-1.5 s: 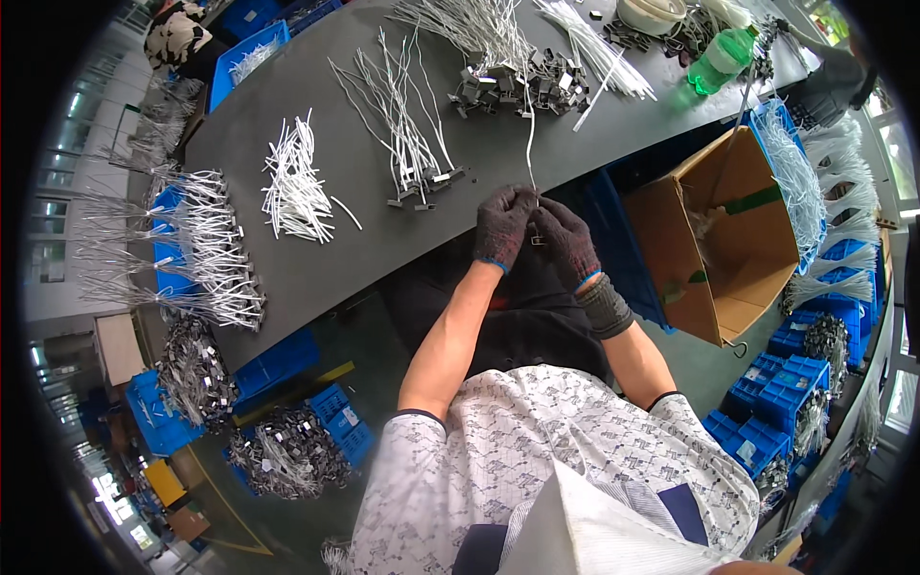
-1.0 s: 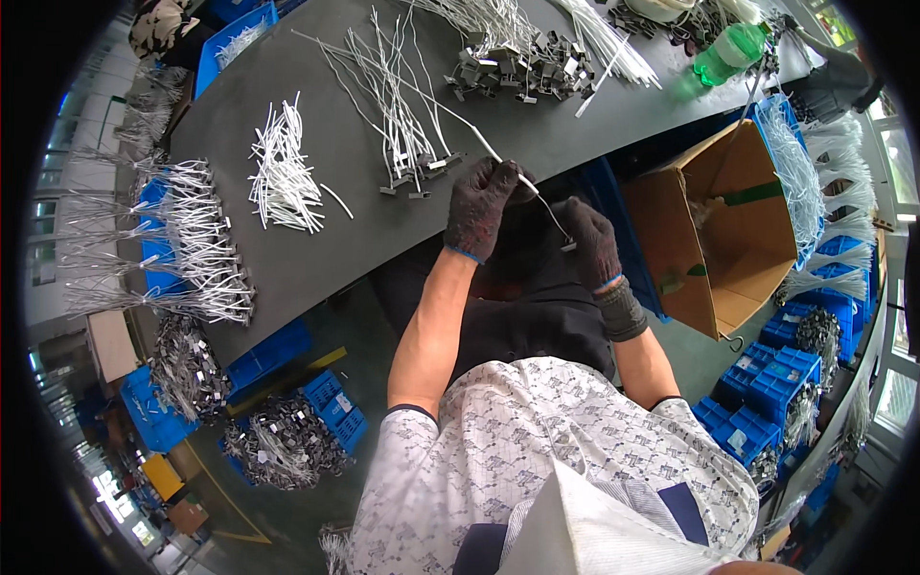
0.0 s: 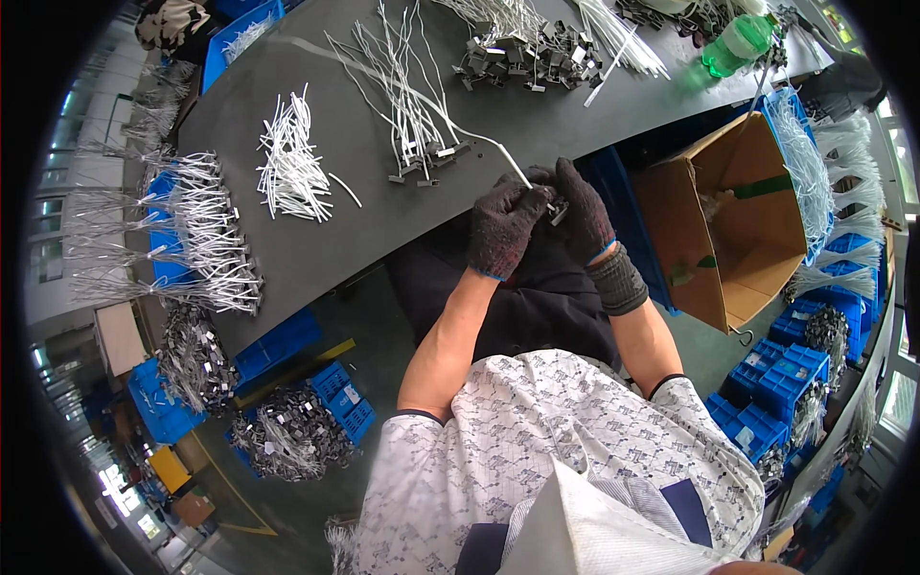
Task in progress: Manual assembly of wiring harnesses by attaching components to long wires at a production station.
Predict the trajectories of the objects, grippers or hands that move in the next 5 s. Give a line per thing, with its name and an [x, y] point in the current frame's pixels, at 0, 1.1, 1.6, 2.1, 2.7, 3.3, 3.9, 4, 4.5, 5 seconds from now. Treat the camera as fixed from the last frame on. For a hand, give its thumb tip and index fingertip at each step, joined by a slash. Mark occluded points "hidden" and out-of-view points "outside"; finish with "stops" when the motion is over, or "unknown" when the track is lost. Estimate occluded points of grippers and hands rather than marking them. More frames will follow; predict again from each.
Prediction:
long white wire with metal clip: hidden [548, 97] [593, 122] [599, 119] [601, 184] [534, 160] [524, 163] [533, 161] [549, 167] [549, 172]
short white sleeve tube: [345, 188] [345, 188] [351, 191] [542, 161] [538, 98] [377, 87] [375, 94] [377, 96] [467, 83] [468, 90]
left hand: [547, 194]/[548, 189] [351, 194]/[343, 205] [366, 190]/[374, 198] [561, 188]/[563, 180] [553, 111]/[551, 114] [413, 86]/[419, 86] [411, 97]/[416, 98] [410, 98]/[417, 98] [497, 100]/[500, 105] [507, 109]/[516, 122]
right hand: [543, 204]/[554, 162] [548, 134]/[545, 141] [595, 182]/[579, 181] [595, 197]/[581, 194] [642, 321]/[641, 317] [617, 276]/[618, 273] [616, 281]/[615, 277] [613, 279]/[612, 274] [610, 281]/[610, 275] [603, 266]/[604, 262]

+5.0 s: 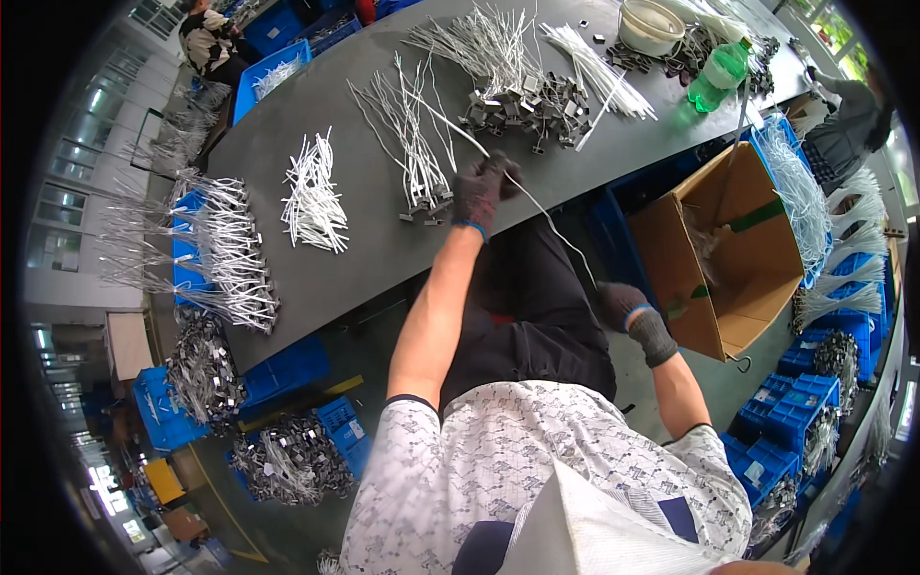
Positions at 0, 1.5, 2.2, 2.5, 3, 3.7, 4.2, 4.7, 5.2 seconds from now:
long white wire with metal clip: [542, 211] [504, 215] [523, 186] [493, 208] [482, 191] [469, 173] [475, 165] [424, 149] hidden
short white sleeve tube: [466, 137] [455, 180] [509, 173] [544, 243] [530, 234] [501, 216] [526, 218] [500, 197] hidden
left hand: [501, 154]/[510, 165] [449, 164]/[455, 167] [484, 143]/[489, 151] [370, 126]/[380, 132] [390, 126]/[397, 126] [449, 135]/[459, 149] [475, 162]/[482, 165] [526, 228]/[531, 225] [426, 194]/[431, 198]
right hand: [597, 299]/[598, 297] [561, 271]/[559, 263] [530, 198]/[529, 211] [573, 273]/[575, 275] [556, 265]/[555, 270] [528, 250]/[531, 256] [539, 264]/[536, 233] [532, 236]/[524, 220] [582, 146]/[602, 143]

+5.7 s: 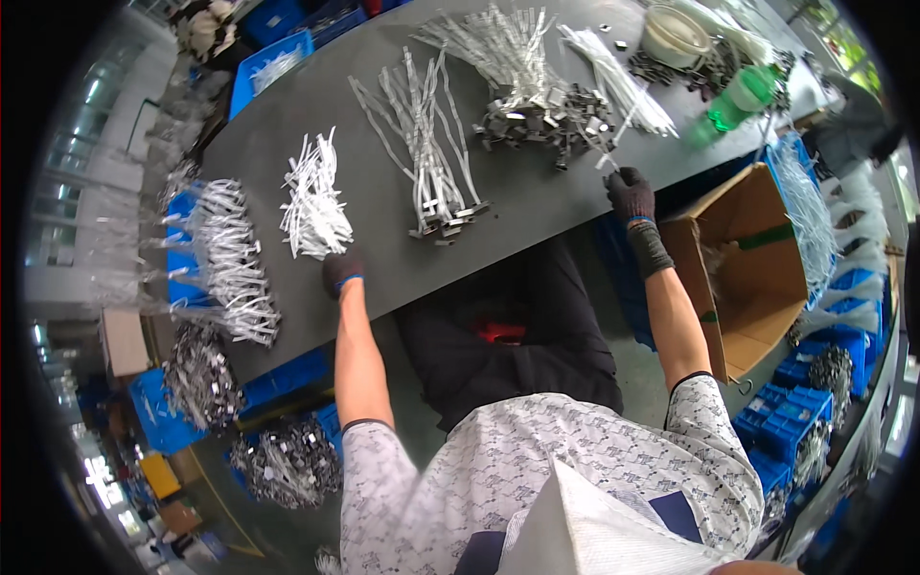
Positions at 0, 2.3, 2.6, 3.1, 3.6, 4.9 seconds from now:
long white wire with metal clip: hidden [585, 217] [530, 203] [517, 201] [525, 208] [536, 241]
short white sleeve tube: hidden [593, 255] [544, 212] [526, 185] [491, 221] [454, 157]
left hand: [353, 248]/[341, 261] [585, 286]/[582, 293] [547, 251]/[549, 256] [533, 215]/[535, 215] [496, 247]/[502, 248] [477, 168]/[487, 174]
right hand: [614, 175]/[622, 173] [604, 147]/[600, 145] [613, 168]/[625, 155] [598, 286]/[593, 273] [626, 309]/[618, 304] [635, 330]/[633, 324]

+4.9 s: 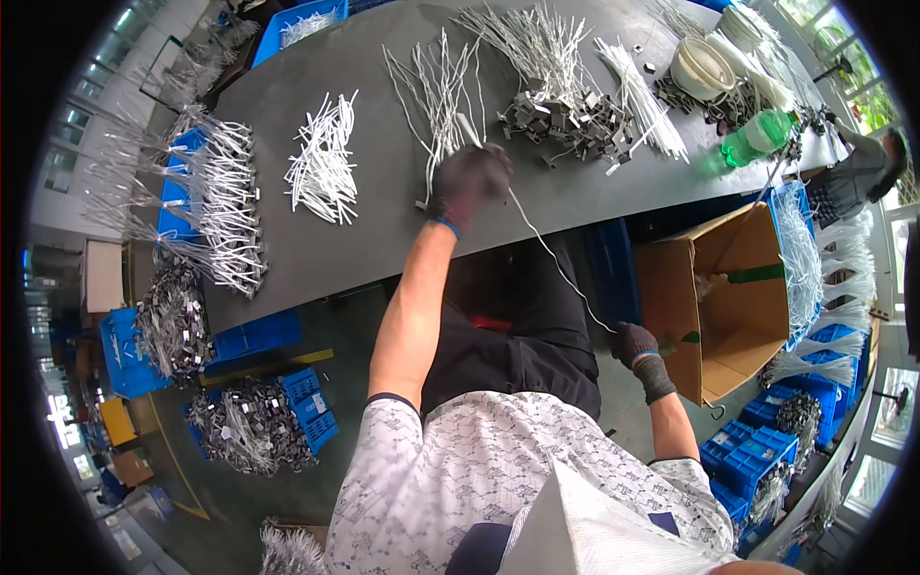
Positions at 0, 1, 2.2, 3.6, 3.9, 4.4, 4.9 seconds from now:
long white wire with metal clip: [535, 231] [482, 202] [502, 173] [473, 127] hidden hidden hidden
short white sleeve tube: [471, 134] [491, 209] [526, 213] [482, 157] hidden hidden hidden
left hand: [493, 148]/[501, 156] [481, 190]/[490, 199] [534, 212]/[538, 220] [503, 184]/[506, 195] [437, 168]/[438, 175] [341, 212]/[328, 221] [344, 216]/[341, 224]
right hand: [618, 336]/[616, 330] [577, 286]/[574, 301] [567, 279]/[562, 300] [607, 227]/[597, 224] [625, 169]/[643, 155] [623, 161]/[641, 151] [557, 153]/[569, 157]

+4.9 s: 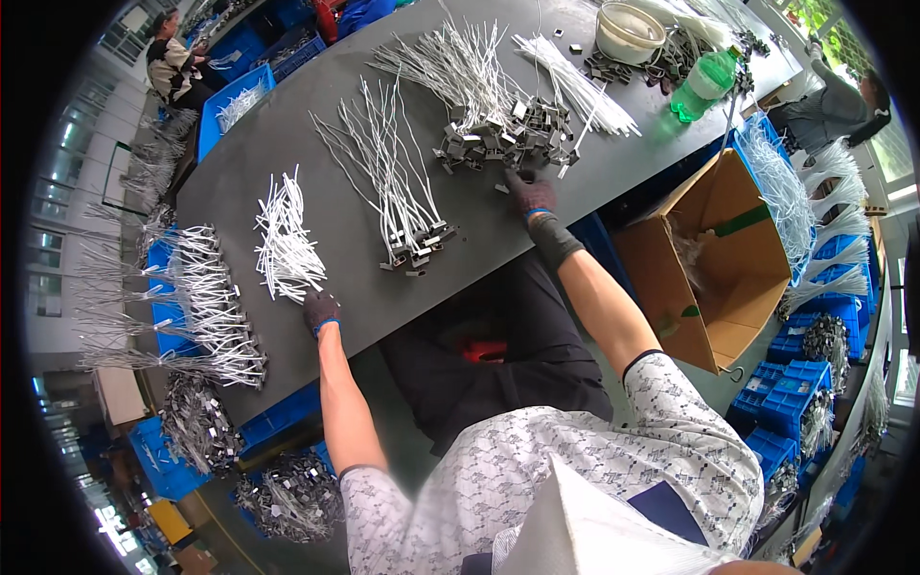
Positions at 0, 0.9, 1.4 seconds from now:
long white wire with metal clip: hidden [579, 241] [514, 238]
short white sleeve tube: hidden [399, 235] [403, 184]
left hand: [323, 289]/[323, 297] [429, 238]/[430, 239] [431, 180]/[439, 181]
right hand: [506, 173]/[521, 172] [618, 342]/[625, 340] [597, 329]/[599, 323]

